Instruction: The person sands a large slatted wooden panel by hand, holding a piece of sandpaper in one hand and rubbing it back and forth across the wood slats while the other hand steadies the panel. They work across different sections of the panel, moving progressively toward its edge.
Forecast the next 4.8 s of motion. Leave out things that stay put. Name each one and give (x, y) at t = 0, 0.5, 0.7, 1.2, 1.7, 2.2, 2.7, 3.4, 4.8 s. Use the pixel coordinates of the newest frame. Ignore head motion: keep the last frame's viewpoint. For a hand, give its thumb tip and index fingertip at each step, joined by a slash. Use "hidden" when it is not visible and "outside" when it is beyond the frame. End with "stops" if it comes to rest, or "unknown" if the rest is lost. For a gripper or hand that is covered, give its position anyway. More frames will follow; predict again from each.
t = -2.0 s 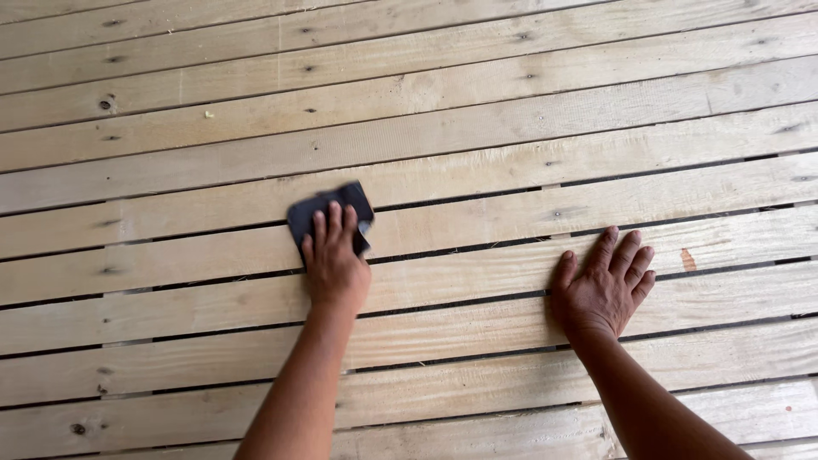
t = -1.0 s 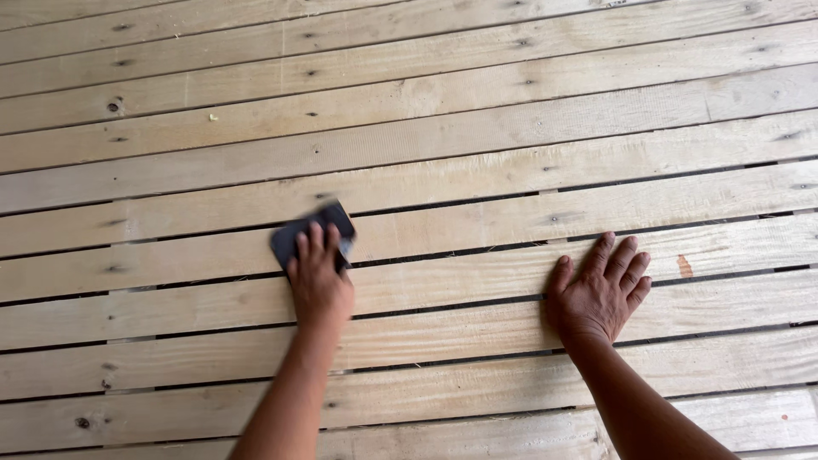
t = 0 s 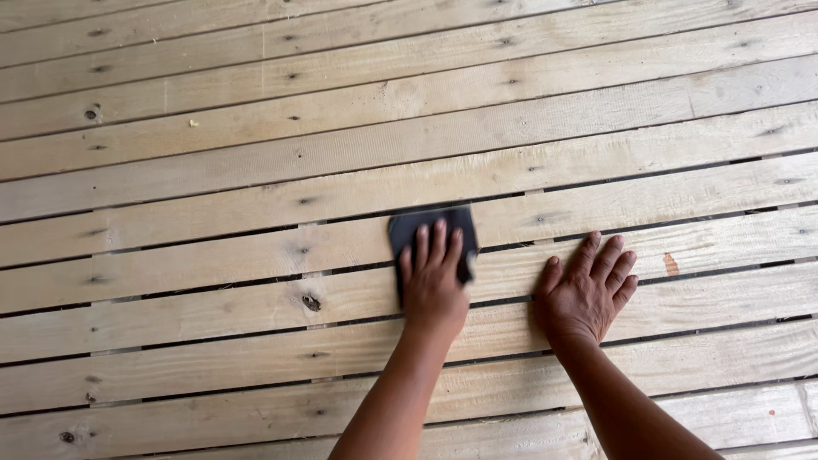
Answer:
black sandpaper sheet: (432, 247) (320, 251) (401, 239) (325, 273) (281, 251) (384, 225) (377, 227) (399, 215) (530, 186)
left hand: (456, 279)/(461, 233) (370, 264)/(367, 233) (420, 274)/(421, 223) (360, 293)/(350, 255) (319, 269)/(318, 259) (384, 261)/(402, 259) (375, 263)/(393, 258) (404, 244)/(426, 237) (549, 211)/(558, 205)
right hand: (554, 256)/(600, 232) (564, 255)/(604, 231) (564, 255)/(605, 230) (564, 256)/(604, 231) (559, 252)/(598, 227) (555, 251)/(595, 226) (558, 252)/(597, 227) (624, 249)/(651, 215) (642, 255)/(675, 220)

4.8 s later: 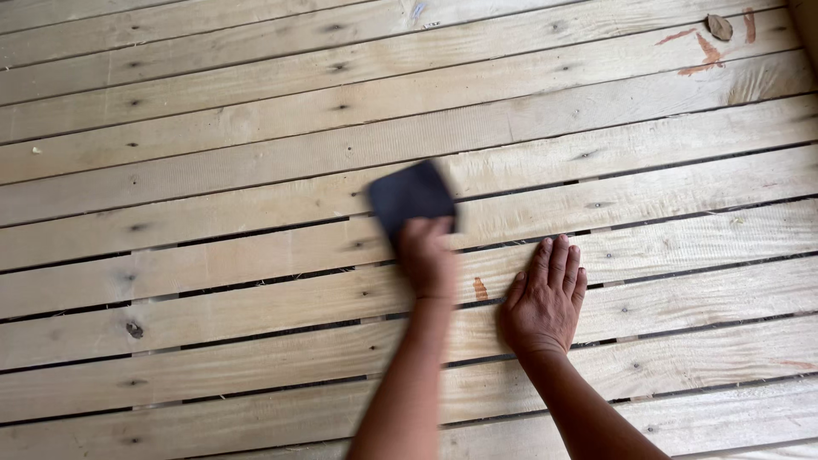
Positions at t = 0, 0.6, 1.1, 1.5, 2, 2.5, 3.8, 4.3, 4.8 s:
black sandpaper sheet: (413, 203) (440, 211) (385, 216) (311, 221) (392, 213) (476, 199) (421, 217) (451, 213) (437, 215)
left hand: (433, 227)/(441, 222) (461, 240)/(472, 227) (421, 234)/(431, 222) (357, 230)/(363, 217) (413, 239)/(424, 229) (491, 225)/(500, 213) (429, 256)/(447, 247) (460, 247)/(474, 249) (449, 250)/(459, 248)
right hand: (519, 271)/(552, 237) (518, 272)/(554, 239) (520, 273)/(554, 239) (523, 271)/(552, 237) (522, 270)/(549, 236) (515, 275)/(531, 234) (646, 264)/(676, 229) (650, 265)/(680, 230) (653, 265)/(682, 230)

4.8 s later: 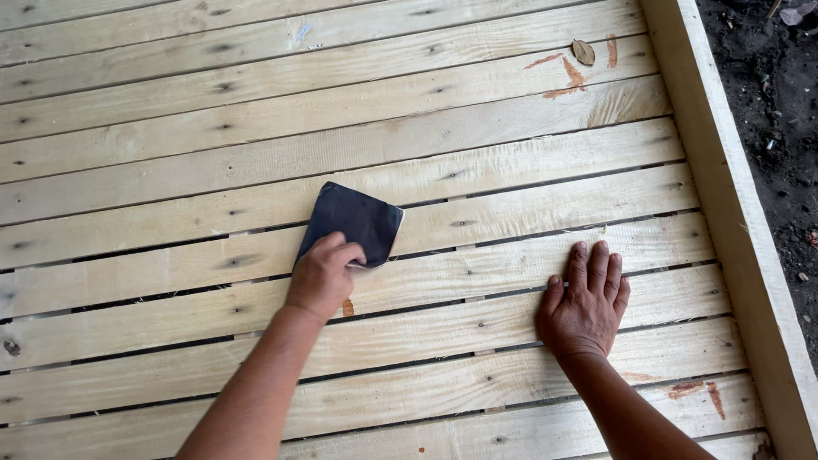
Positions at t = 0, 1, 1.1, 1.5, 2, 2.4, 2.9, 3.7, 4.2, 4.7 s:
black sandpaper sheet: (350, 227) (383, 224) (417, 220) (351, 233) (368, 230) (322, 235) (302, 238) (407, 223) (384, 225) (311, 228)
left hand: (363, 261)/(371, 259) (393, 257)/(408, 257) (408, 256)/(425, 257) (359, 262)/(377, 261) (371, 259)/(385, 259) (337, 263)/(352, 260) (310, 267)/(328, 266) (401, 262)/(414, 260) (381, 257)/(397, 256) (331, 264)/(338, 255)

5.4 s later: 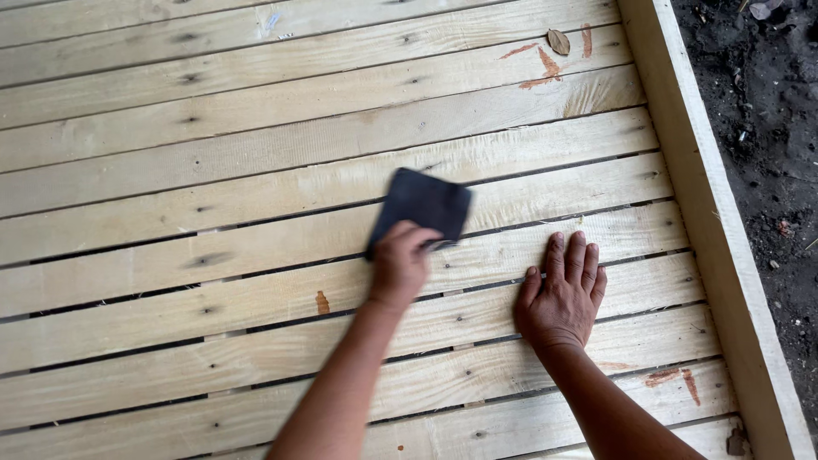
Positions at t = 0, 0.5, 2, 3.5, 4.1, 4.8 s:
black sandpaper sheet: (421, 211) (418, 202) (474, 199) (576, 181) (532, 188) (480, 197)
left hand: (426, 242)/(439, 233) (428, 237)/(449, 231) (480, 233)/(490, 231) (570, 212)/(588, 216) (529, 221)/(545, 224) (479, 227)/(501, 230)
right hand: (533, 266)/(561, 231) (518, 264)/(543, 230) (592, 257)/(608, 221) stops

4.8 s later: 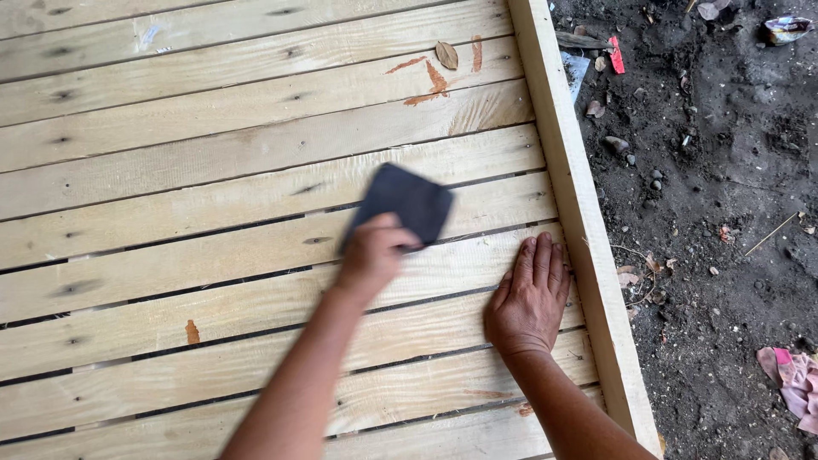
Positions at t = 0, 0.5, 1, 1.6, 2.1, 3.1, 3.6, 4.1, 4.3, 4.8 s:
black sandpaper sheet: (400, 210) (369, 215) (342, 218) (366, 201) (369, 200) (416, 161) (424, 155) (308, 235) (331, 229) (202, 278)
left hand: (400, 240)/(421, 243) (356, 252)/(378, 251) (343, 258)/(362, 253) (373, 241)/(389, 211) (381, 251)/(383, 253) (459, 203)/(445, 188) (478, 193)/(465, 150) (348, 264)/(322, 213) (393, 246)/(365, 204) (277, 257)/(248, 225)

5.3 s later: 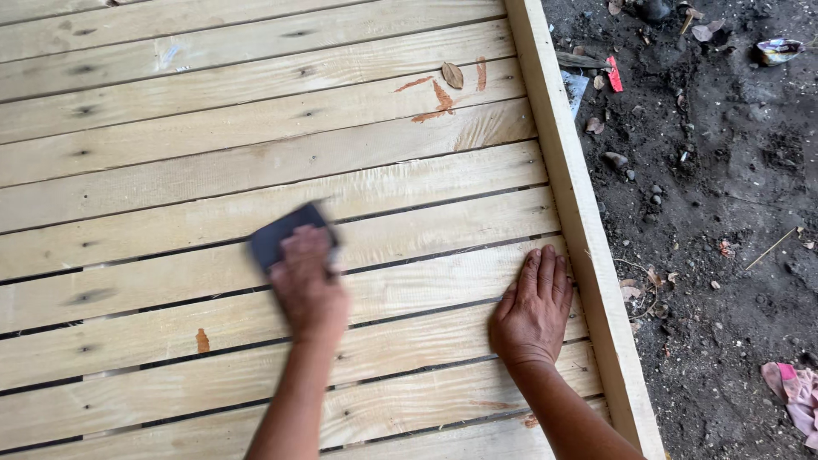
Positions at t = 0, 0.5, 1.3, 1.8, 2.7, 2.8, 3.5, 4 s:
black sandpaper sheet: (294, 245) (401, 236) (341, 259) (267, 283) (480, 206) (494, 229) (496, 287) (497, 280)
left hand: (347, 259)/(343, 219) (410, 251)/(428, 223) (378, 277)/(389, 246) (324, 293)/(329, 260) (502, 247)/(517, 201) (505, 265)/(523, 218) (517, 307)/(526, 254) (534, 299)/(537, 253)
right hand: (513, 282)/(538, 246) (527, 294)/(539, 256) (536, 304)/(539, 256) (537, 307)/(534, 260) (590, 266)/(579, 275) (585, 266)/(578, 275) (577, 267)/(570, 283) (577, 265)/(572, 281)

